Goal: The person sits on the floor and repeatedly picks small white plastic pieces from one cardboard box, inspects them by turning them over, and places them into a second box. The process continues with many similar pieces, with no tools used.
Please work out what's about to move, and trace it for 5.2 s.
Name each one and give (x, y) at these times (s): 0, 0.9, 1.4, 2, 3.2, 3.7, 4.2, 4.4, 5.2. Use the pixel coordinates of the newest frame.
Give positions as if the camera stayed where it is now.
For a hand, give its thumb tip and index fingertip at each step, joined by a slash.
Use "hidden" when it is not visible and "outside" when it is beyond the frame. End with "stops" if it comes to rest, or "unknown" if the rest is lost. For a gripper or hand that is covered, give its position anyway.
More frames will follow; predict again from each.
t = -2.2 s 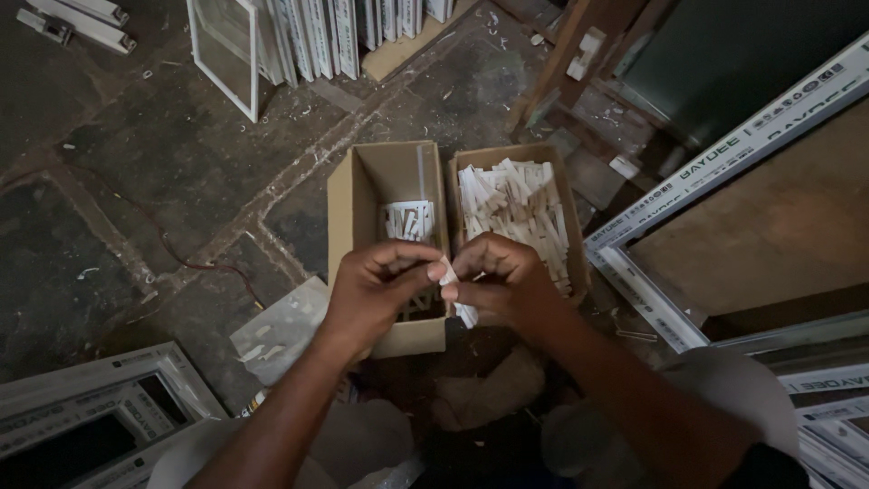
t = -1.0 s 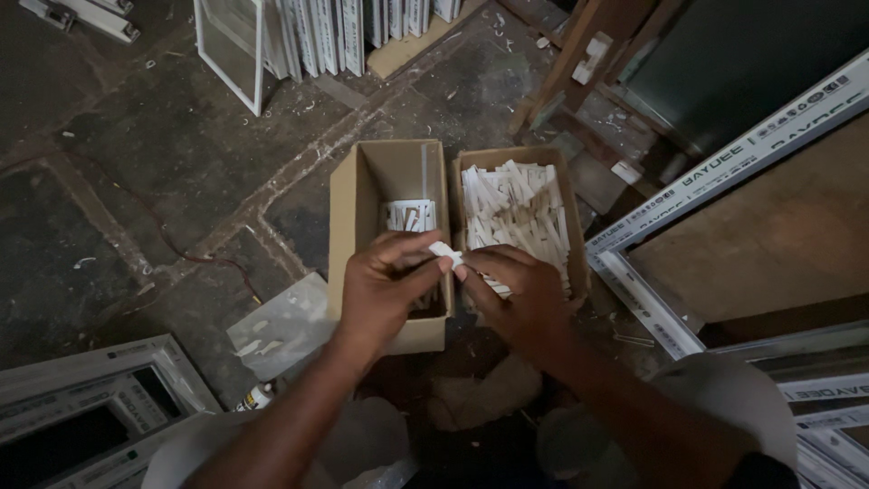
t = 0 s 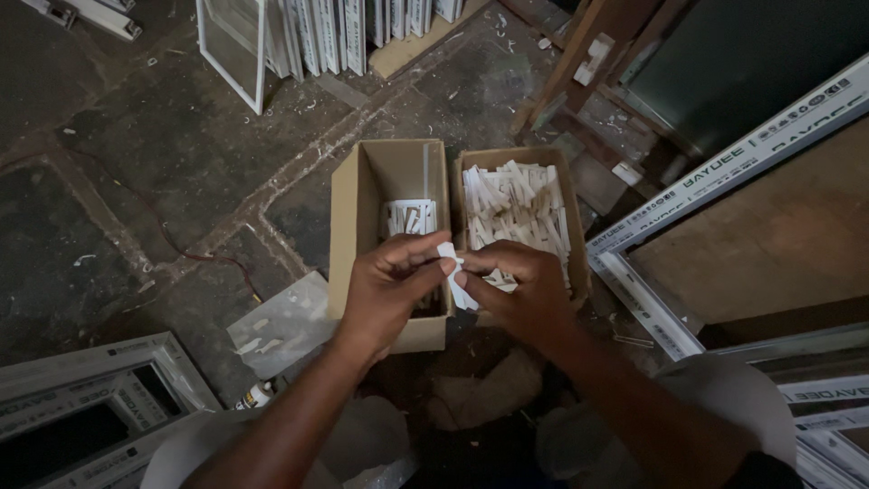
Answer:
white plastic piece: (456, 276) (423, 249) (431, 243) (448, 233) (457, 232) (457, 239) (459, 224) (459, 228) (455, 238)
left hand: (447, 267)/(447, 237) (396, 230)/(403, 209) (394, 232)/(402, 209) (405, 237)/(407, 214) (411, 240)/(414, 223) (407, 242)/(374, 231) (397, 232)/(412, 218) (407, 239)/(417, 221) (411, 247)/(417, 228)
right hand: (461, 278)/(460, 263) (460, 279)/(449, 295) (467, 268)/(455, 270) (489, 246)/(486, 228) (505, 237)/(500, 228) (503, 245)/(525, 231) (506, 239)/(509, 211) (503, 241)/(505, 219) (505, 235)/(497, 227)

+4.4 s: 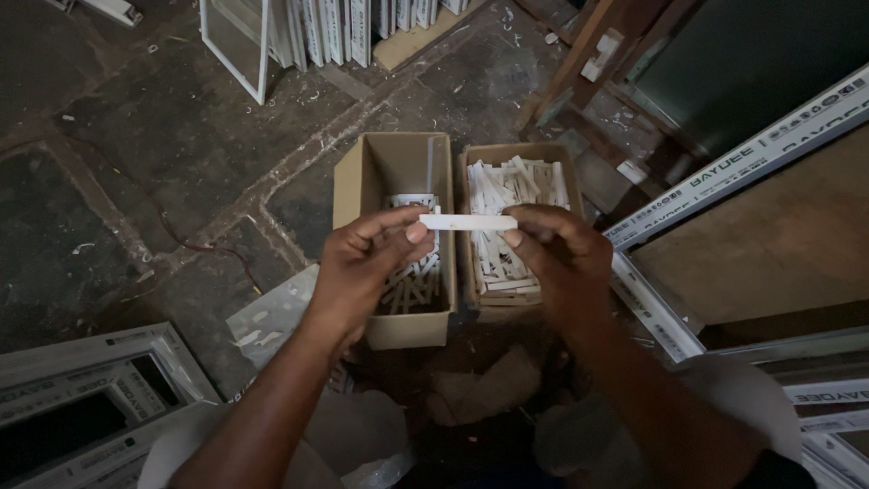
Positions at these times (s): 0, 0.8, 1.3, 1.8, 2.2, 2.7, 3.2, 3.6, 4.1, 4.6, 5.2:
white plastic piece: (467, 221) (463, 231) (465, 229) (466, 232) (466, 226) (459, 228) (438, 241) (451, 227) (457, 235) (459, 237) (457, 246)
left hand: (415, 232)/(425, 213) (418, 240)/(424, 221) (419, 236)/(421, 218) (422, 238)/(420, 212) (423, 234)/(423, 205) (417, 229)/(425, 206) (403, 224)/(414, 205) (411, 230)/(414, 207) (415, 249)/(421, 226) (415, 251)/(420, 227) (411, 251)/(416, 241)
right hand: (511, 236)/(514, 213) (514, 229)/(505, 222) (510, 240)/(502, 219) (512, 248)/(506, 228) (512, 244)/(508, 228) (500, 252)/(497, 235) (478, 270)/(475, 258) (489, 257)/(493, 237) (499, 247)/(495, 233) (504, 250)/(497, 235) (504, 252)/(496, 247)

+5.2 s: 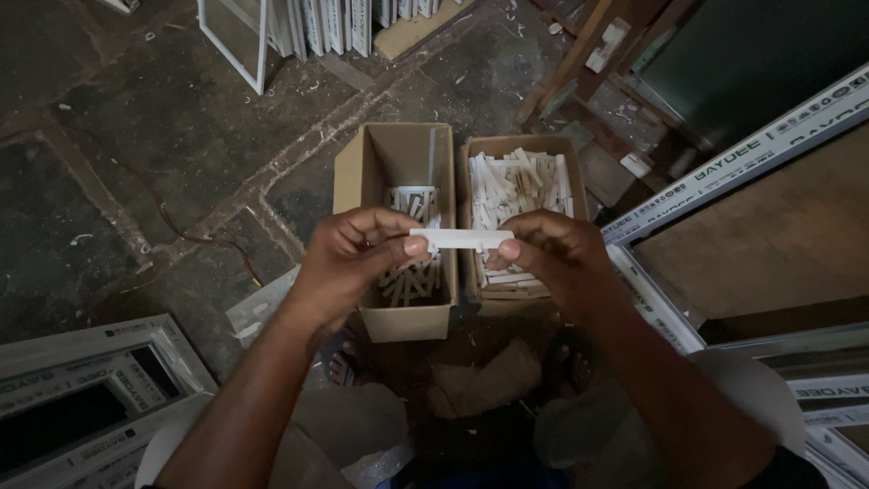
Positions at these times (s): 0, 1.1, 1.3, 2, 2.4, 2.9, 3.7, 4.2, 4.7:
left hand: (414, 244)/(419, 233) (396, 247)/(380, 244) (403, 245)/(381, 237) (388, 216)/(370, 217) (399, 219)/(380, 216) (401, 225)/(391, 217) (402, 230)/(396, 216) (449, 230)/(441, 224) (441, 233)/(443, 234)
right hand: (508, 246)/(499, 240) (538, 225)/(541, 205) (561, 213)/(567, 199) (494, 268)/(507, 256) (508, 272)/(522, 265) (535, 239)/(545, 219) (516, 236)/(527, 236) (489, 236)/(493, 222) (480, 248)/(472, 228)

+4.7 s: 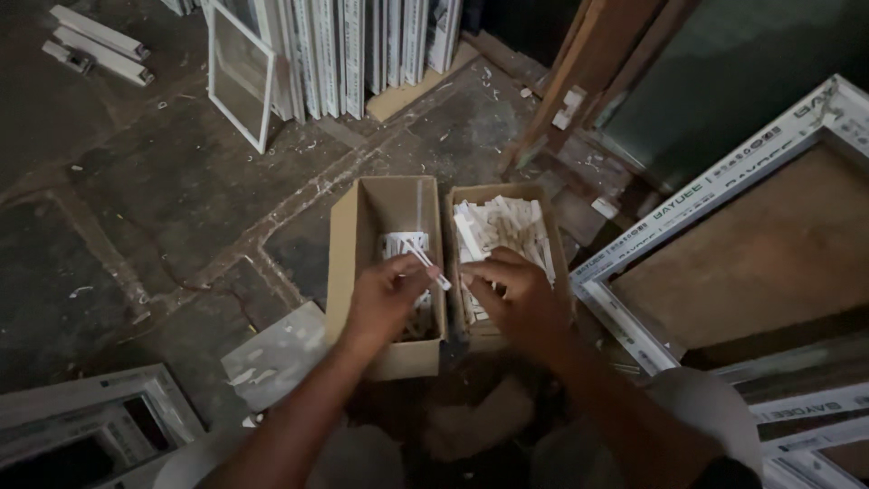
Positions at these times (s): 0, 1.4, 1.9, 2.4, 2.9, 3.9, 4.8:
grooved white plastic piece: (428, 265) (434, 273) (443, 276) hidden hidden hidden hidden
left hand: (433, 273)/(435, 274) (440, 289)/(437, 263) (455, 292)/(450, 264) (443, 290)/(443, 270) (456, 321)/(451, 261) (437, 303)/(441, 280) (417, 275)/(417, 263)
right hand: (469, 286)/(461, 267) (460, 290)/(457, 255) (460, 290)/(456, 258) (456, 283)/(454, 255) (460, 285)/(455, 288) (493, 248)/(482, 244) (494, 250)/(485, 239)

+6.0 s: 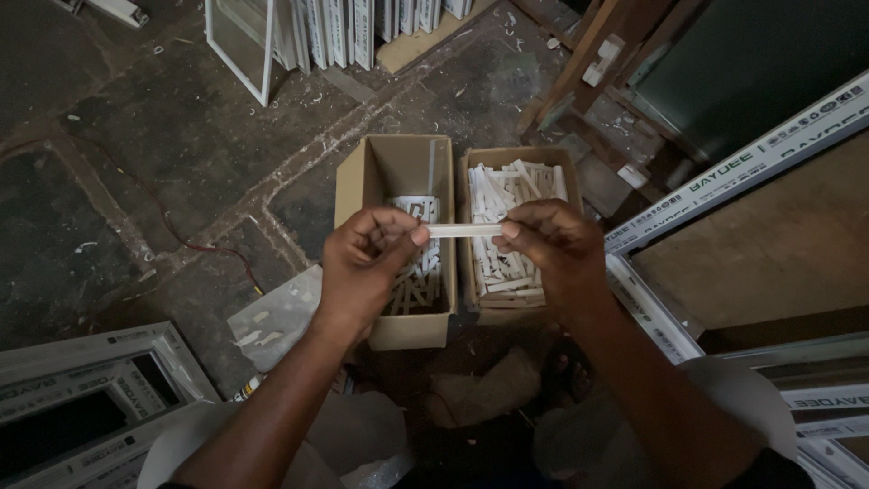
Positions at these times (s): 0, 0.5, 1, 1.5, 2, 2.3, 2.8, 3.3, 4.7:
white plastic piece with pegs: (464, 231) (463, 221) (462, 229) (467, 233) (422, 251) hidden hidden hidden hidden
left hand: (419, 235)/(417, 226) (421, 239)/(420, 215) (426, 245)/(425, 224) (426, 243)/(429, 231) (399, 265)/(390, 258) (370, 274)/(362, 273) (396, 243)/(375, 241) (378, 220)/(360, 227) (407, 242)/(396, 234)
right hand: (508, 227)/(509, 218) (513, 218)/(510, 217) (512, 225)/(508, 220) (512, 229)/(508, 220) (533, 222)/(532, 197) (555, 216)/(554, 204) (583, 204)/(582, 197) (598, 192)/(593, 197) (543, 236)/(553, 229)

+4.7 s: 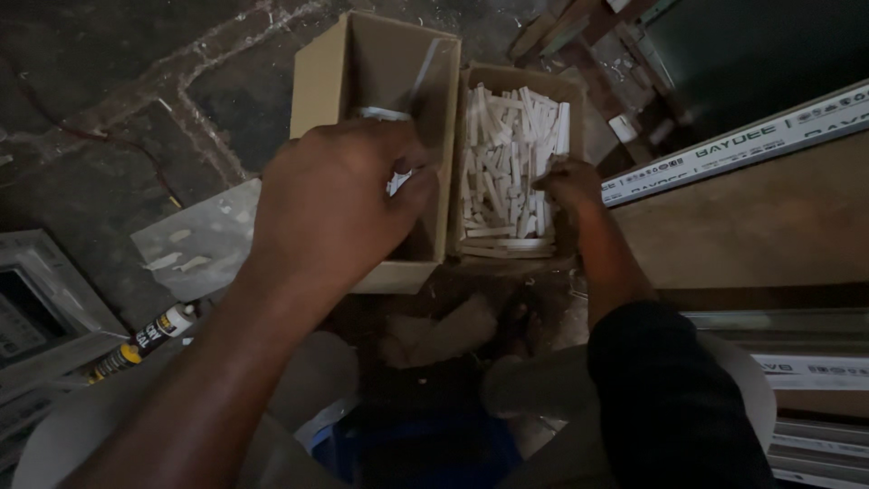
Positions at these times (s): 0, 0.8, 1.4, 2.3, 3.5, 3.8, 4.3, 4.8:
grooved white plastic piece: hidden hidden hidden hidden (480, 218) (481, 209) (472, 217) (431, 184)
white plastic piece with pegs: hidden hidden hidden hidden (492, 180) (499, 194) (473, 187) (500, 157)
left hand: (427, 177)/(411, 163) (432, 182)/(420, 166) (441, 190)/(427, 170) (441, 189)/(418, 175) (483, 226)/(474, 206) (468, 192)/(457, 179) (466, 187)/(449, 178) (445, 143)/(436, 128)
right hand: (531, 180)/(542, 174) (514, 200)/(516, 175) (520, 190)/(518, 184) (538, 143)/(540, 137) (486, 190)/(459, 167) (508, 172)/(464, 158) (479, 173)/(447, 160) (505, 149)/(495, 135)

